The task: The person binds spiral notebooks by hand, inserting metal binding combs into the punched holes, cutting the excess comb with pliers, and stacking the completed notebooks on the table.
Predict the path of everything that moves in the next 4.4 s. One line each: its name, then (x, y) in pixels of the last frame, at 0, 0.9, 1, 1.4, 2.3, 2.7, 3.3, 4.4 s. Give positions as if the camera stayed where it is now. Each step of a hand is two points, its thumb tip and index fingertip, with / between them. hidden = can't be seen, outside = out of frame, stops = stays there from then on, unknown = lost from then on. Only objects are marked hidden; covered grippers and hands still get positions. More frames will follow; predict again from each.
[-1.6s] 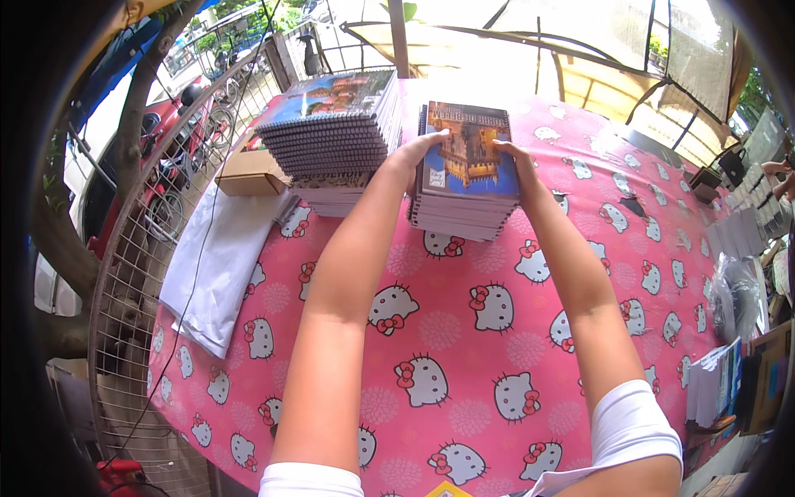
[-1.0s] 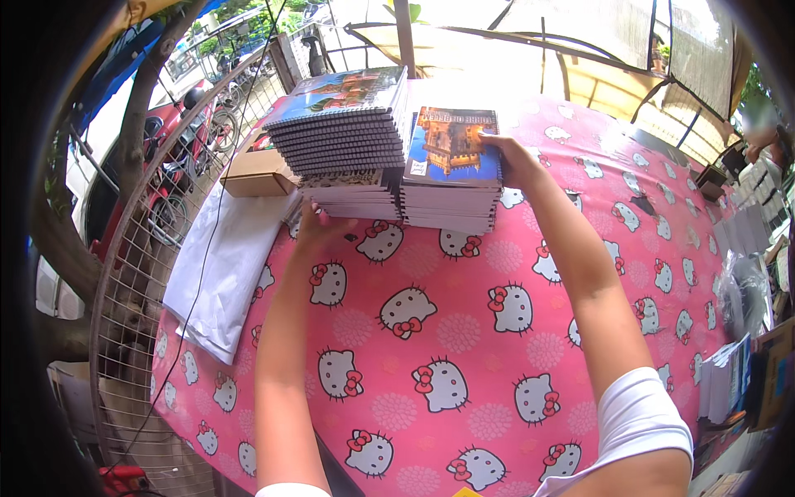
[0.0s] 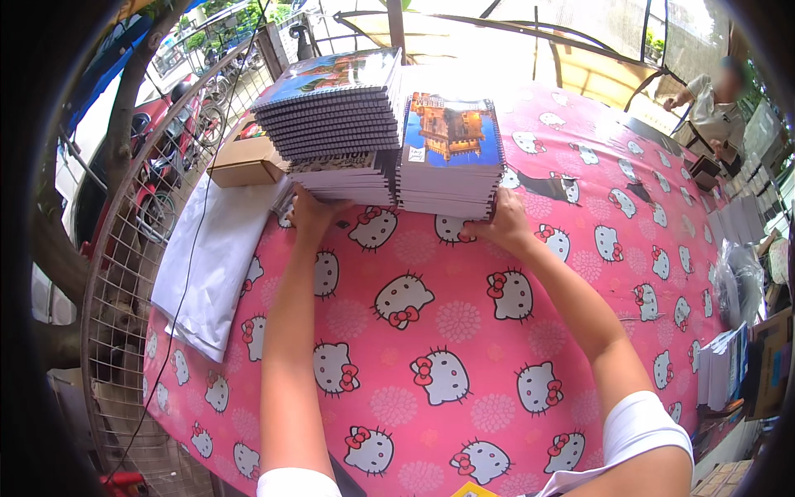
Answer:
left hand: (352, 204)/(306, 179) (370, 207)/(330, 179) (384, 242)/(353, 209) (403, 305)/(379, 278) (625, 394)/(613, 364) (623, 396)/(611, 368) (607, 394)/(592, 366) outside
right hand: (467, 227)/(491, 187) (473, 217)/(491, 189) (486, 259)/(497, 239) (589, 469)/(595, 464) (709, 400)/(705, 411) (706, 404)/(705, 413) (701, 417)/(707, 420) (715, 424)/(721, 415)

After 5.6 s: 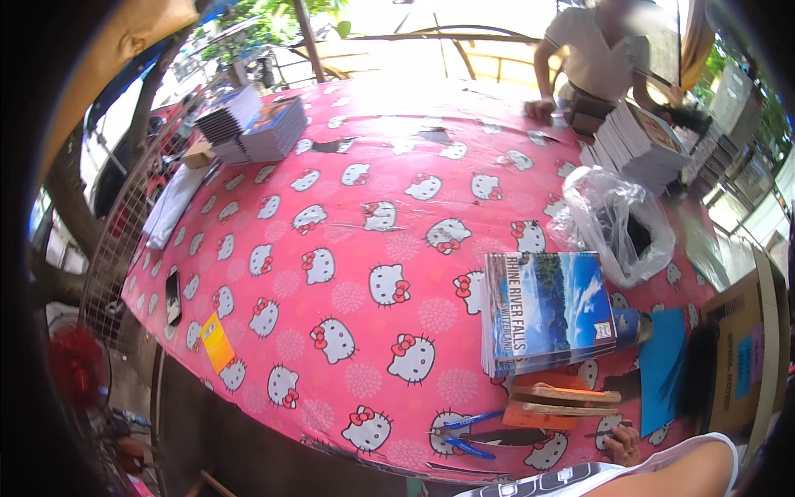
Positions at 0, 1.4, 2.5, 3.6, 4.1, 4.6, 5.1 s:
blue-handled pliers: (460, 434) (504, 469) (576, 445) stops
notebook with waterfall front and sepia back cover: (550, 302) (550, 302) (605, 344) (501, 403) (539, 451) (523, 446) (523, 444)
black spiral binding coil: hidden hidden hidden hidden (670, 373) (604, 432) (597, 440)
left hand: (422, 450)/(415, 448) (519, 469)/(531, 454) (497, 424)/(464, 386) (451, 410)/(435, 372) (575, 444)/(591, 421) (577, 445)/(570, 438) (578, 442)/(573, 435)
right hand: (600, 457)/(606, 438) (520, 471)/(523, 467) (637, 349)/(652, 337) (693, 330)/(707, 331) (681, 342)/(680, 326) (607, 428)/(614, 424) (592, 440)/(599, 434)

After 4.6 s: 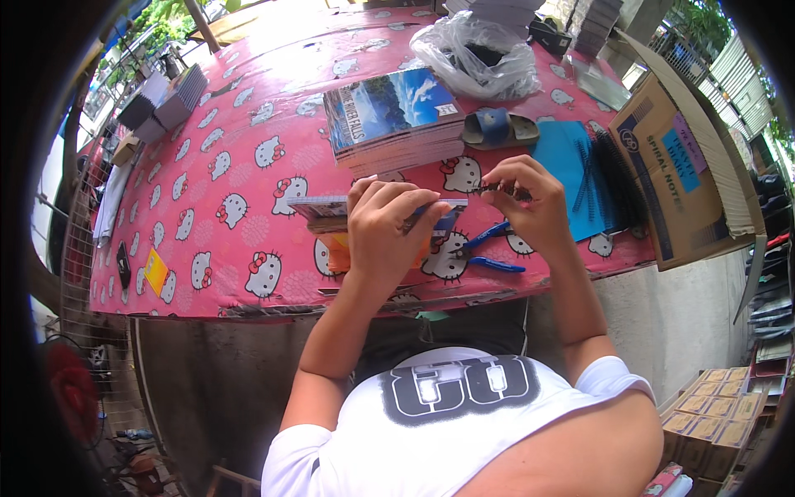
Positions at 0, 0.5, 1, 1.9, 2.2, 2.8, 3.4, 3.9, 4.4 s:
notebook with waterfall front and sepia back cover: (373, 211) (372, 210) (372, 227) (374, 209) (370, 208) (382, 226) (385, 223) (381, 217) (387, 219)
black spiral binding coil: (478, 193) (473, 202) (479, 229) (474, 196) (464, 193) (480, 226) (491, 228) (469, 225) (433, 209)
blue slide sandal: (499, 129) (499, 129) (499, 129) (499, 129) (499, 129) (500, 128) (505, 105) (473, 184) (481, 151)
left hand: (446, 208)/(431, 200) (447, 206)/(434, 196) (440, 248)/(438, 236) (449, 207)/(443, 199) (441, 204)/(437, 195) (437, 230)/(433, 209) (434, 231)/(420, 211) (431, 228)/(419, 212) (399, 221)/(379, 200)
right hand: (489, 196)/(488, 182) (471, 208)/(469, 191) (478, 237)/(465, 223) (473, 199)/(471, 183) (467, 209)/(468, 183) (512, 133)/(512, 113) (518, 126)/(530, 110) (496, 199)/(492, 170) (467, 187)/(459, 167)

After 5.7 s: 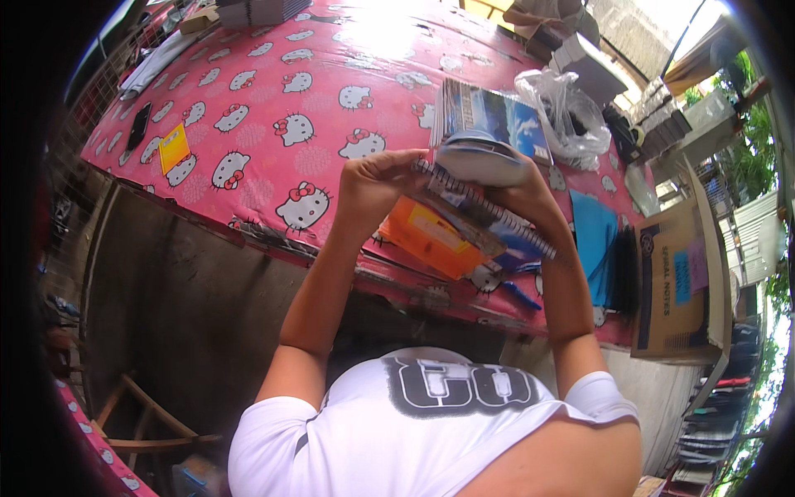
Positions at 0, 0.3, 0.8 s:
notebook with waterfall front and sepia back cover: (482, 217) (489, 204) (429, 198)
black spiral binding coil: (487, 207) (502, 187) (482, 218)
blue slide sandal: (482, 159) (500, 180) (527, 213)
left hand: (421, 178)/(422, 150) (449, 165)/(442, 142) (463, 271)/(460, 259)
right hand: (482, 189)/(482, 160) (513, 240)/(528, 221) (514, 310)/(525, 279)

